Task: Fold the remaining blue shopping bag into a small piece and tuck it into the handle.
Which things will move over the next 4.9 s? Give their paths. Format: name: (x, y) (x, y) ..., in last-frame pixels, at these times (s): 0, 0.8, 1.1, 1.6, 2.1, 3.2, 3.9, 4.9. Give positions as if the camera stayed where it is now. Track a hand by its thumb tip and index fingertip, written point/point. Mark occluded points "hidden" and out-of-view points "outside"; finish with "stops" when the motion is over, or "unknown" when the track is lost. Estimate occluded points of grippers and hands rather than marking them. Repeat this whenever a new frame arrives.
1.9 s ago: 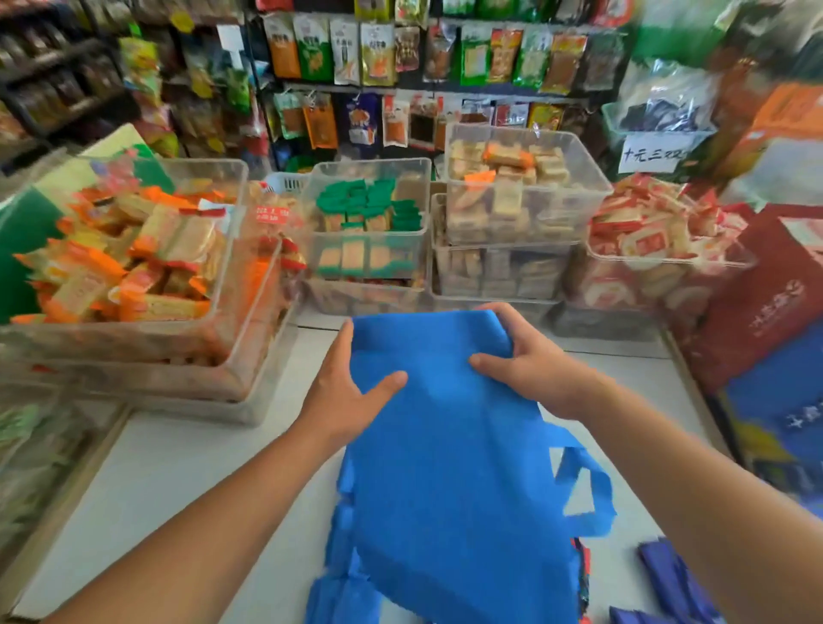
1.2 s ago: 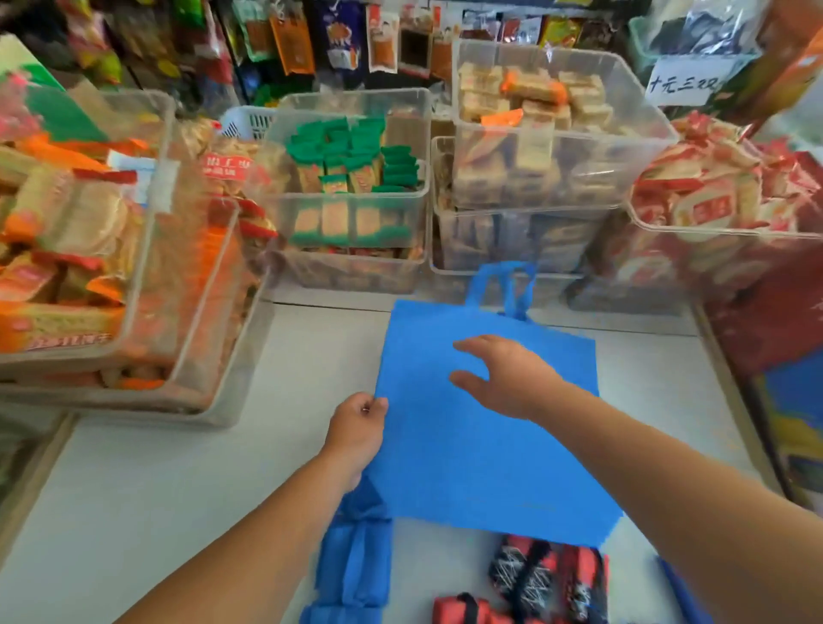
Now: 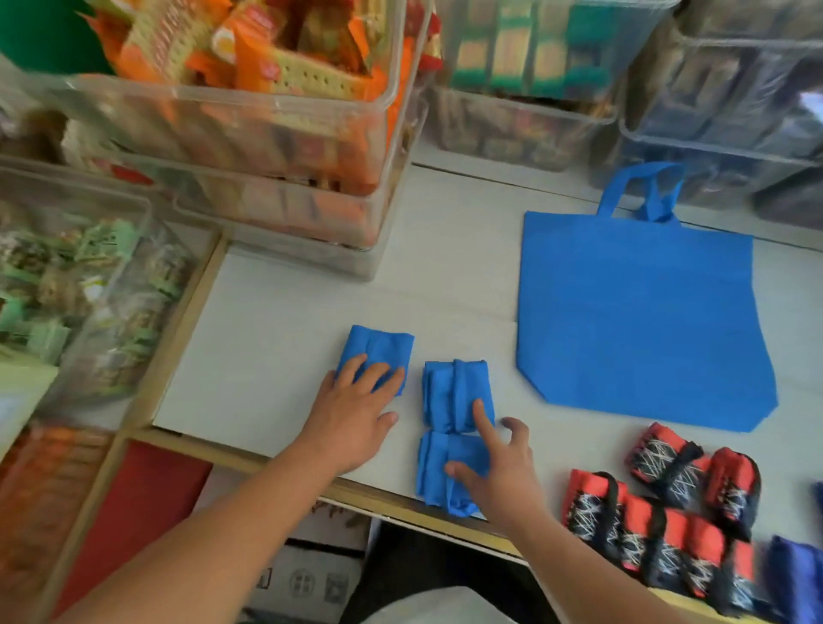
blue shopping bag with handles: (643, 319) (643, 319) (643, 319) (643, 319) (644, 318) (569, 351) (565, 350) (561, 319)
folded blue bag bundle: (375, 358) (294, 413) stops
folded blue bag bundle: (457, 392) (384, 383) (381, 380) (376, 370) stops
folded blue bag bundle: (449, 471) (388, 464) (380, 474) (369, 432) stops
left hand: (395, 413)/(395, 375) (387, 464)/(382, 394) (405, 436)/(400, 389) (537, 424)/(546, 383) (515, 399)/(525, 389) (523, 354)/(509, 319) (530, 398)/(538, 354) (510, 284)/(492, 291)
right hand: (447, 461)/(476, 399) (402, 456)/(412, 404) (432, 431)/(441, 411) (656, 402)/(651, 384) (662, 385)/(658, 370) (651, 315)/(663, 314) (602, 347)/(604, 311) (653, 300)/(654, 285)

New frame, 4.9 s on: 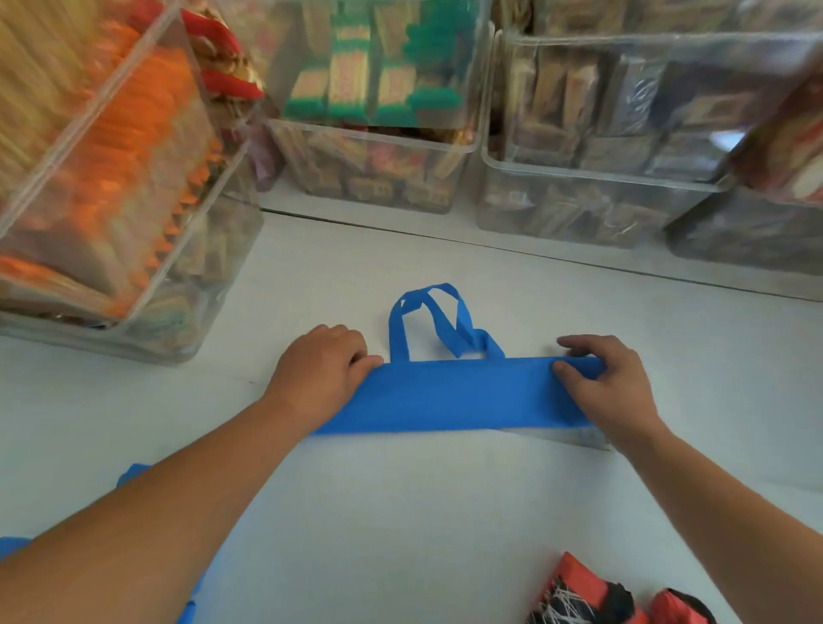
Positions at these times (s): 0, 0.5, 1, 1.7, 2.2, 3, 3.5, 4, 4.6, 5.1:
blue shopping bag with handles: (457, 394) (461, 399) (437, 398) (418, 407) (411, 414) (443, 368) (444, 368) (450, 353) (448, 334) (454, 332)
left hand: (373, 355)/(351, 366) (405, 397)/(396, 345) (379, 392)/(382, 349) (366, 421)/(360, 387) (320, 459)/(324, 431) (413, 386)/(407, 377) (404, 374)/(390, 347) (437, 401)/(438, 369) (448, 291)/(427, 305) (433, 328)/(434, 294)
right hand: (558, 366)/(558, 346) (568, 364)/(565, 357) (455, 374)/(495, 326) (424, 381)/(451, 338) (399, 522)/(372, 450) (455, 372)/(480, 293) (445, 307)/(466, 288) (456, 291)/(467, 295) (457, 295)/(460, 299) (469, 296)/(461, 289)

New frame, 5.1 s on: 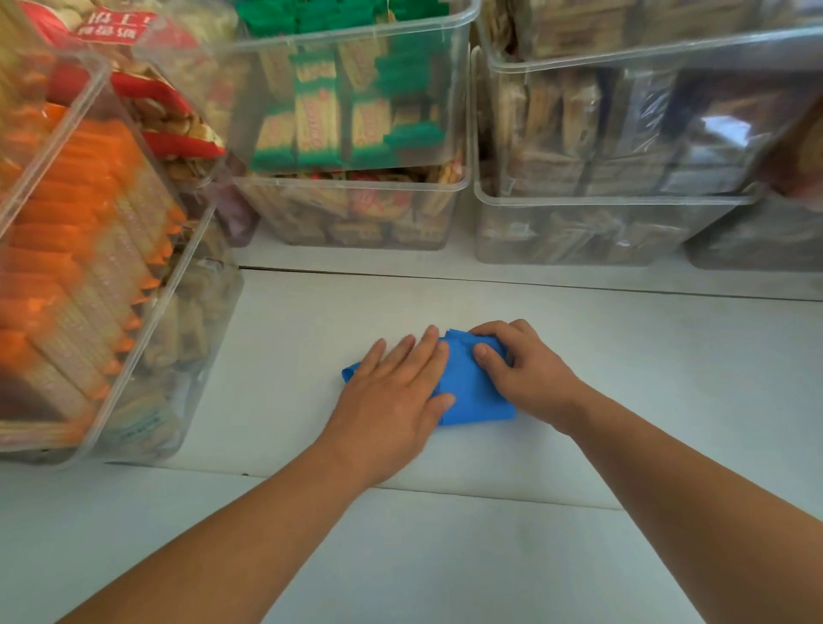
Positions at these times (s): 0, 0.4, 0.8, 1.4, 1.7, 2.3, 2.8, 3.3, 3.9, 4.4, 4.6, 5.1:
blue shopping bag with handles: (465, 381) (463, 388) (475, 399) (440, 499) outside hidden hidden hidden outside hidden hidden outside
left hand: (443, 393)/(439, 346) (458, 395)/(452, 334) (457, 401)/(453, 341) (449, 511)/(427, 427) outside/(396, 612) unknown
right hand: (478, 344)/(468, 336) (477, 349)/(474, 351) (477, 351)/(476, 351) (457, 432)/(450, 396) outside unknown

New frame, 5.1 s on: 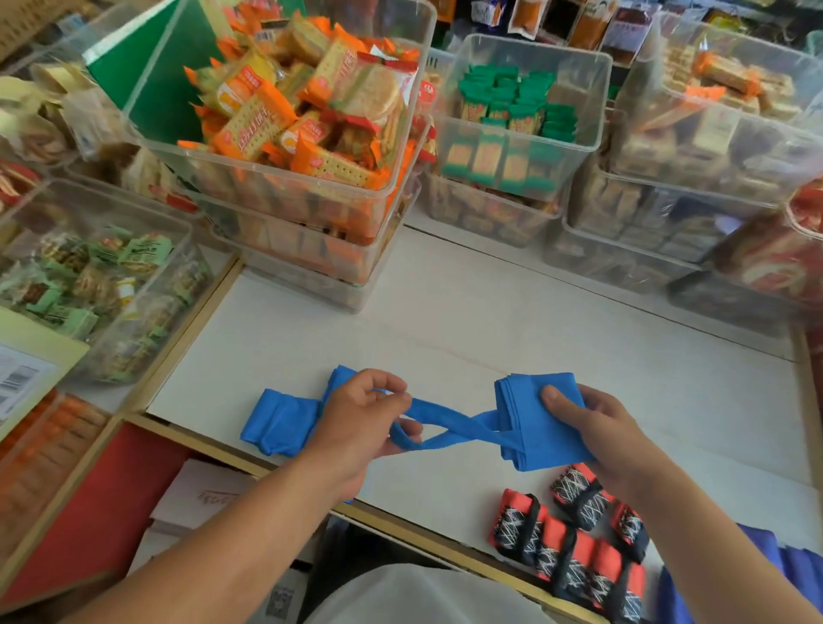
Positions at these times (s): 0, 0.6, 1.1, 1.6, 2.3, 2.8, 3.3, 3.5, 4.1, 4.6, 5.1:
blue shopping bag with handles: (540, 421) (544, 423) (507, 443) (477, 460) (431, 453) (433, 447) (429, 448) (431, 447) (436, 455) (446, 435) (469, 441)
left hand: (408, 400)/(407, 391) (413, 453)/(431, 417) (435, 399)/(439, 406) (413, 403)/(398, 409) (389, 448)/(367, 460) (398, 457)/(380, 465) (399, 455)/(396, 454) (395, 433)/(392, 442) (396, 428)/(396, 444) (403, 414)/(404, 430) (460, 406)/(456, 423)
right hand: (546, 391)/(532, 395) (540, 393)/(532, 400) (494, 410)/(495, 421) (467, 428)/(470, 436) (441, 470)/(434, 452) (401, 466)/(424, 455) (411, 467)/(430, 455) (409, 461)/(429, 453) (430, 455)/(454, 438) (444, 435)/(453, 427) (474, 450)/(477, 431)

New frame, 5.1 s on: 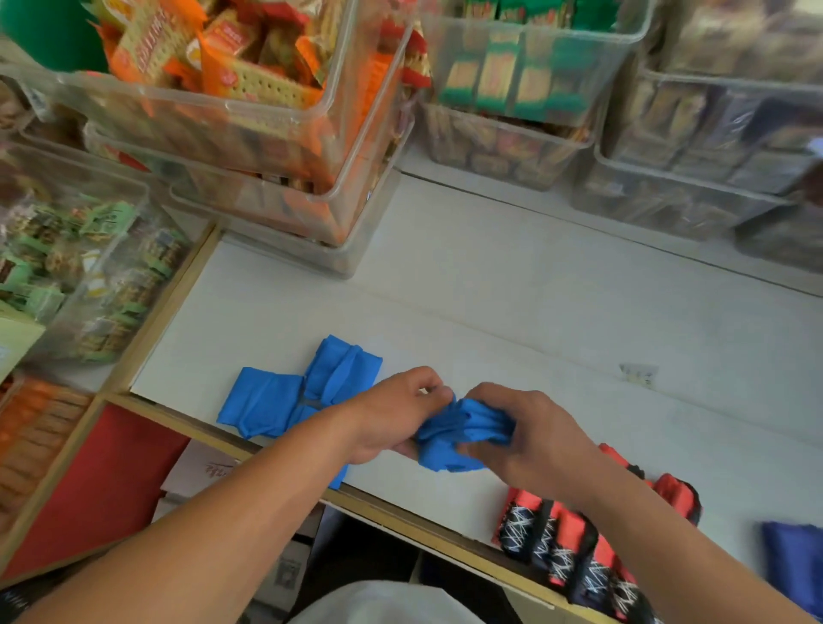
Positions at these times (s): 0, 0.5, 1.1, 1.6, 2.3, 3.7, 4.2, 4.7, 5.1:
blue shopping bag with handles: (460, 432) (511, 447) (492, 457) (482, 428) (472, 401) (454, 438) (461, 434) (449, 422) (449, 403)
left hand: (452, 389)/(448, 408) (516, 411)/(507, 418) (519, 471)/(505, 435) (445, 398)/(427, 366) (460, 381)/(445, 407) (456, 415)/(441, 407) (458, 408)/(441, 408) (442, 378)/(438, 382) (440, 395)/(430, 378)
right hand: (464, 444)/(468, 421) (528, 460)/(528, 440) (487, 477)/(476, 454) (469, 431)/(492, 431) (471, 409)/(479, 404) (459, 411)/(461, 413) (463, 402)/(469, 404) (463, 408)/(459, 394) (449, 394)/(465, 384)

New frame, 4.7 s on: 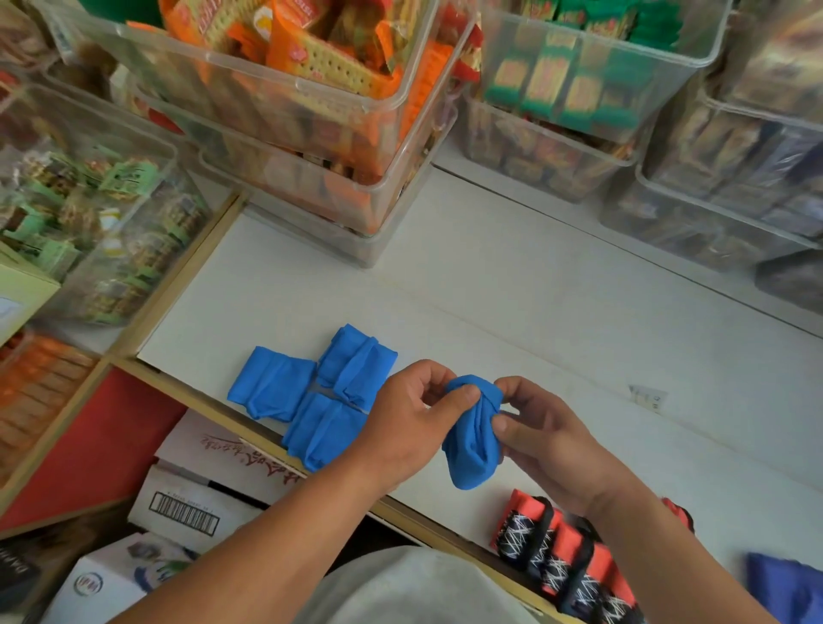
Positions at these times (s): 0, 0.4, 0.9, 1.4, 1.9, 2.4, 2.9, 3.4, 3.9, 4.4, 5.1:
blue shopping bag with handles: (472, 431) (477, 413) (478, 395) (467, 425) (433, 422) (414, 400) (384, 378) (357, 367) (304, 326) (295, 337) (298, 340)
folded blue bag bundle: (271, 383) (271, 383) (271, 383) (271, 383) (271, 383) (271, 383) (271, 383) (271, 383) (271, 383) (279, 405) (268, 401)
left hand: (471, 386)/(465, 390) (467, 404)/(460, 386) (449, 370)/(446, 360) (450, 409)/(444, 395) (423, 396)/(422, 368) (401, 369)/(401, 366) (366, 361)/(372, 369) (333, 346)/(337, 346) (287, 314)/(282, 308) (295, 376)/(284, 326) (500, 517)/(507, 475)
right hand: (489, 419)/(483, 403) (479, 405)/(493, 395) (465, 397)/(469, 357) (454, 409)/(455, 397) (418, 402)/(421, 382) (401, 372)/(410, 363) (374, 370)/(383, 369) (370, 367)/(360, 371) (307, 446)/(340, 360) (307, 436)/(344, 360) (512, 542)/(509, 528)

